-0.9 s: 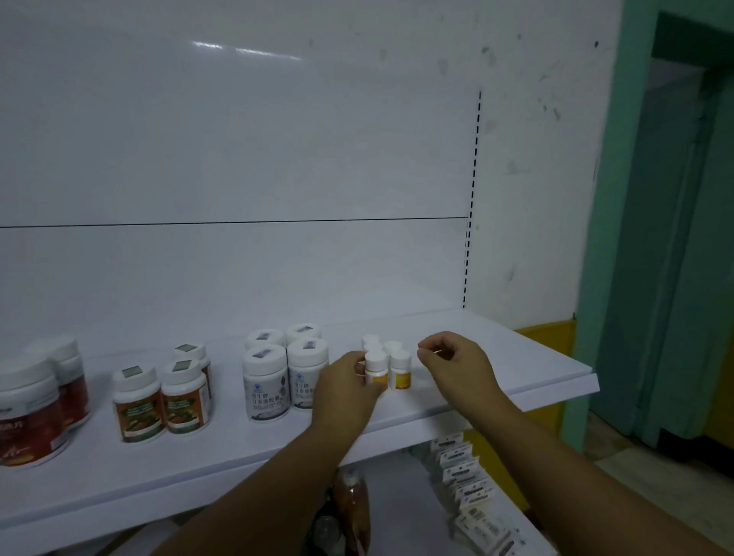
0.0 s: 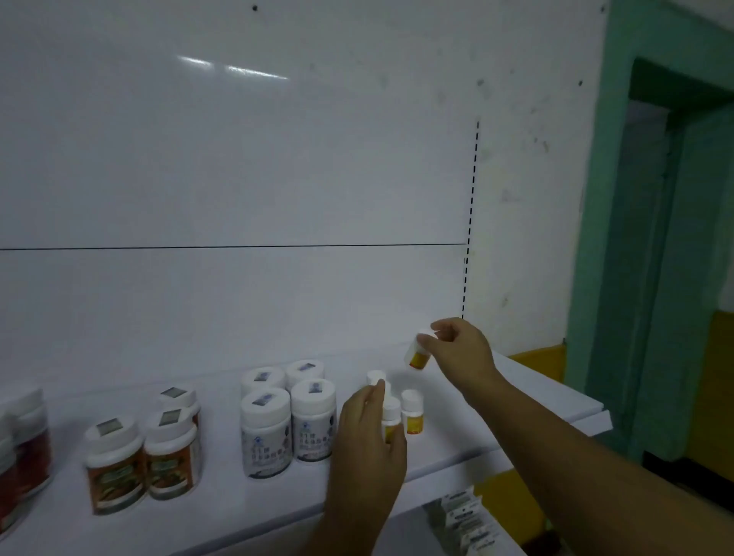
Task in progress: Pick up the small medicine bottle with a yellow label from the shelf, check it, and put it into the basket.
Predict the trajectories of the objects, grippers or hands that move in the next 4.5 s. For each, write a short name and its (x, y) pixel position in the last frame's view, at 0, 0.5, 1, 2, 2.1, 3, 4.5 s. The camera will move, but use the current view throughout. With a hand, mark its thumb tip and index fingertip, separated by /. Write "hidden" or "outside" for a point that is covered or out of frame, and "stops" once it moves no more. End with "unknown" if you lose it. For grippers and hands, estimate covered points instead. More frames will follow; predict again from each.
small white bottle with yellow label: (421, 352) (388, 396) (350, 430) (416, 365) (436, 350) (402, 389) (402, 389)
small white bottle with yellow label: (383, 396) (383, 396) (383, 396) (383, 396) (383, 396) (383, 396) (497, 451)
left hand: (402, 420)/(381, 381) (389, 409)/(384, 391) (357, 450)/(332, 424) (413, 434)/(360, 379) (407, 424)/(354, 369) (400, 416)/(364, 379) (504, 469)/(488, 446)
right hand: (422, 335)/(430, 326) (398, 367)/(387, 372) (351, 390)/(360, 409) (430, 351)/(425, 340) (447, 343)/(446, 326) (416, 374)/(411, 363) (502, 409)/(504, 429)

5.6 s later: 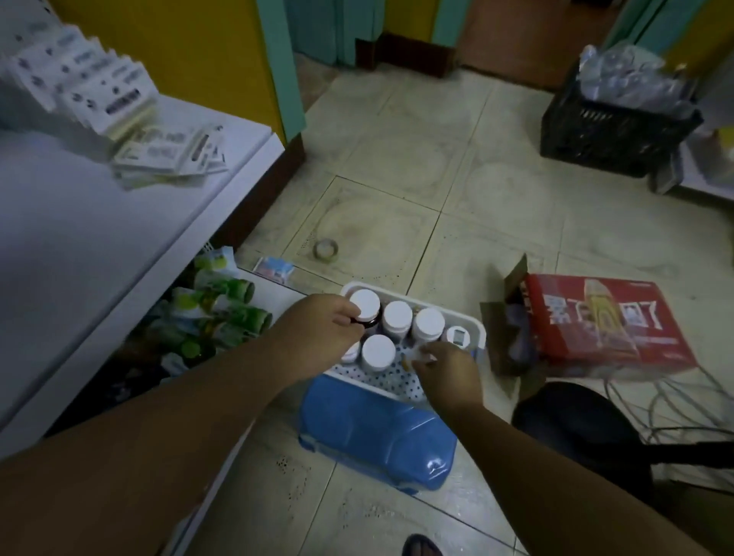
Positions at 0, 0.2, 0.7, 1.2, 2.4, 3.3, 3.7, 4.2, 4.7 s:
small white bottle with yellow label: hidden hidden hidden hidden hidden hidden hidden (309, 291) (424, 364)
left hand: (361, 325)/(359, 315) (346, 331)/(350, 320) (355, 97)/(329, 11) unknown
right hand: (417, 358)/(418, 352) (406, 356)/(403, 351) (388, 300)/(375, 219) unknown

